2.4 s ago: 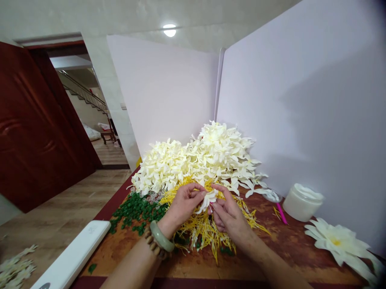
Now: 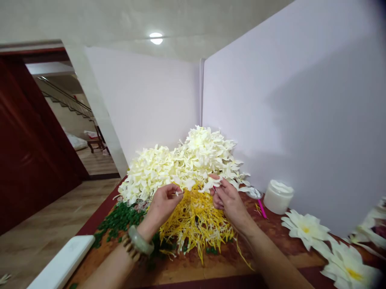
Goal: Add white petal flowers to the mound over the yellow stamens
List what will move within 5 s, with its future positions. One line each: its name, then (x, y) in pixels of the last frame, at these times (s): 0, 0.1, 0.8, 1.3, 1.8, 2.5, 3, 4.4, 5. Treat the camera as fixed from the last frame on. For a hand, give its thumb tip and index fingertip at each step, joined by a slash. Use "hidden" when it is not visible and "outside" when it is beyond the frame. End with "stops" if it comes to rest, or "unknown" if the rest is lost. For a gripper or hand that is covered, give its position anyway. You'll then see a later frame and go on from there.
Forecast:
partly assembled white flower: (210, 184) (204, 191) (186, 219) (187, 218) (186, 217) (180, 218) (179, 217) stops
white fabric petal piece: (183, 187) (177, 190) (168, 205) (171, 203) (172, 205) (176, 207) (176, 214) hidden hidden
left hand: (184, 196)/(184, 194) (177, 201)/(178, 196) (170, 208)/(168, 200) (172, 209)/(169, 203) (174, 210)/(173, 201) (175, 210)/(177, 201) (179, 215)/(185, 205) (175, 208)/(186, 209) (172, 208)/(180, 204)
right hand: (214, 185)/(212, 176) (207, 193)/(203, 183) (190, 214)/(184, 209) (189, 214)/(183, 210) (189, 213)/(183, 207) (186, 219)/(179, 208) (186, 219)/(179, 209) (183, 217)/(181, 210) (179, 215)/(180, 206)

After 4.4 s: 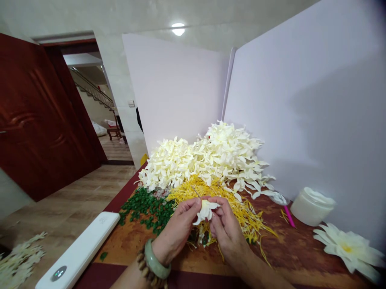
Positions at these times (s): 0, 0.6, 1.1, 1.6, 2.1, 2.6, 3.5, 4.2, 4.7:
partly assembled white flower: (206, 210) (205, 208) (204, 206) (208, 202) (207, 202) (205, 204) (205, 212) (209, 208) (202, 206)
left hand: (203, 200)/(213, 203) (201, 200)/(208, 197) (198, 198)/(199, 198) (205, 209)/(203, 202) (203, 205)/(205, 202) (203, 204)/(203, 205) (205, 204)/(210, 202) (210, 202)/(221, 204) unknown
right hand: (210, 210)/(206, 203) (207, 207)/(205, 199) (208, 206)/(209, 197) (214, 208)/(211, 201) (215, 210)/(212, 201) (213, 211)/(207, 203) (211, 218)/(206, 198) (213, 210)/(208, 204) (214, 216)/(213, 198)

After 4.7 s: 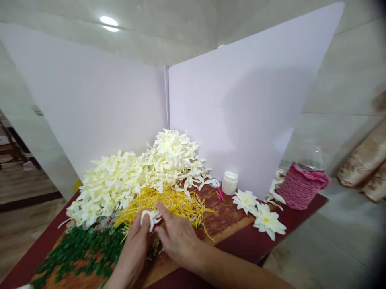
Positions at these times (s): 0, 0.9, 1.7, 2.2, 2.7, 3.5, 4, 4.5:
partly assembled white flower: (151, 218) (157, 222) stops
right hand: (162, 223)/(161, 207) (225, 194)/(222, 195) (219, 196)/(221, 193) (223, 192)/(222, 195) stops

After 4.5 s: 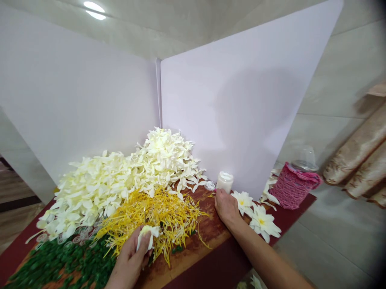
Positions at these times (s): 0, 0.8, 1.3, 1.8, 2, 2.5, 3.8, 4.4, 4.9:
pink-handled glue tool: (215, 193) (214, 192) (215, 193) (215, 192) (203, 216) (166, 252) (163, 252) (162, 254) (169, 252)
left hand: (155, 232)/(152, 240) (156, 232)/(153, 237) (155, 232)/(153, 239) (153, 230)/(152, 232) (151, 232)/(153, 236) (150, 236)/(152, 228) (149, 235)/(151, 225) (151, 235)/(153, 228) (152, 236)/(155, 230)
right hand: (217, 195)/(217, 196) (217, 194)/(217, 196) (219, 196)/(217, 197) (217, 193)/(215, 190) (206, 216)/(202, 209) (182, 258)/(171, 249) (180, 261)/(170, 250) (180, 264)/(170, 252) (184, 262)/(175, 251)

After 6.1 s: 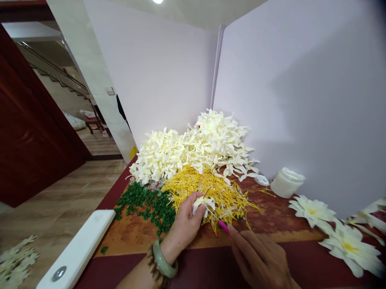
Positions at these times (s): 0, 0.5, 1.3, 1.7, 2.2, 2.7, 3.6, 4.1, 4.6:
partly assembled white flower: (204, 204) (201, 201) (196, 197) (198, 198) (196, 198) (200, 201) (201, 206) stops
pink-handled glue tool: (224, 226) (221, 230) (265, 187) (270, 192) stops
white fabric petal piece: hidden hidden hidden (230, 170) (222, 168) (217, 173) (204, 183) stops
right hand: (235, 241)/(227, 229) (233, 247)/(225, 234) (268, 185)/(269, 189) (236, 169)/(232, 163) (229, 166)/(227, 169) (228, 168)/(226, 172) (217, 178)/(214, 182) (214, 180)/(211, 184) (214, 181)/(211, 186)

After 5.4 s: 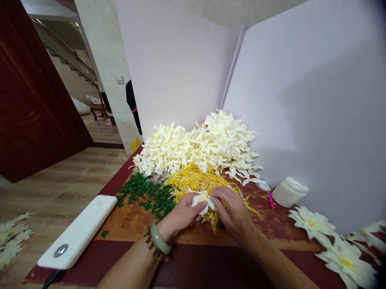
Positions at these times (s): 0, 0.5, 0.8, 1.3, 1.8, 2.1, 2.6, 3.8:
partly assembled white flower: (203, 201) (202, 200) (202, 199) (202, 199) (191, 186) (189, 185) (197, 187) (198, 187)
left hand: (212, 201)/(208, 211) (210, 200)/(207, 196) (210, 201)/(209, 189) (209, 201)/(206, 194) (196, 185)/(195, 186) (193, 184)/(193, 181) (183, 180)/(183, 171) (197, 194)/(198, 180)
right hand: (214, 197)/(209, 202) (215, 203)/(209, 207) (216, 202)/(209, 204) (213, 208)/(206, 205) (200, 208)/(199, 205) (190, 199)/(188, 200) (199, 196)/(197, 203) (197, 200)/(193, 204)

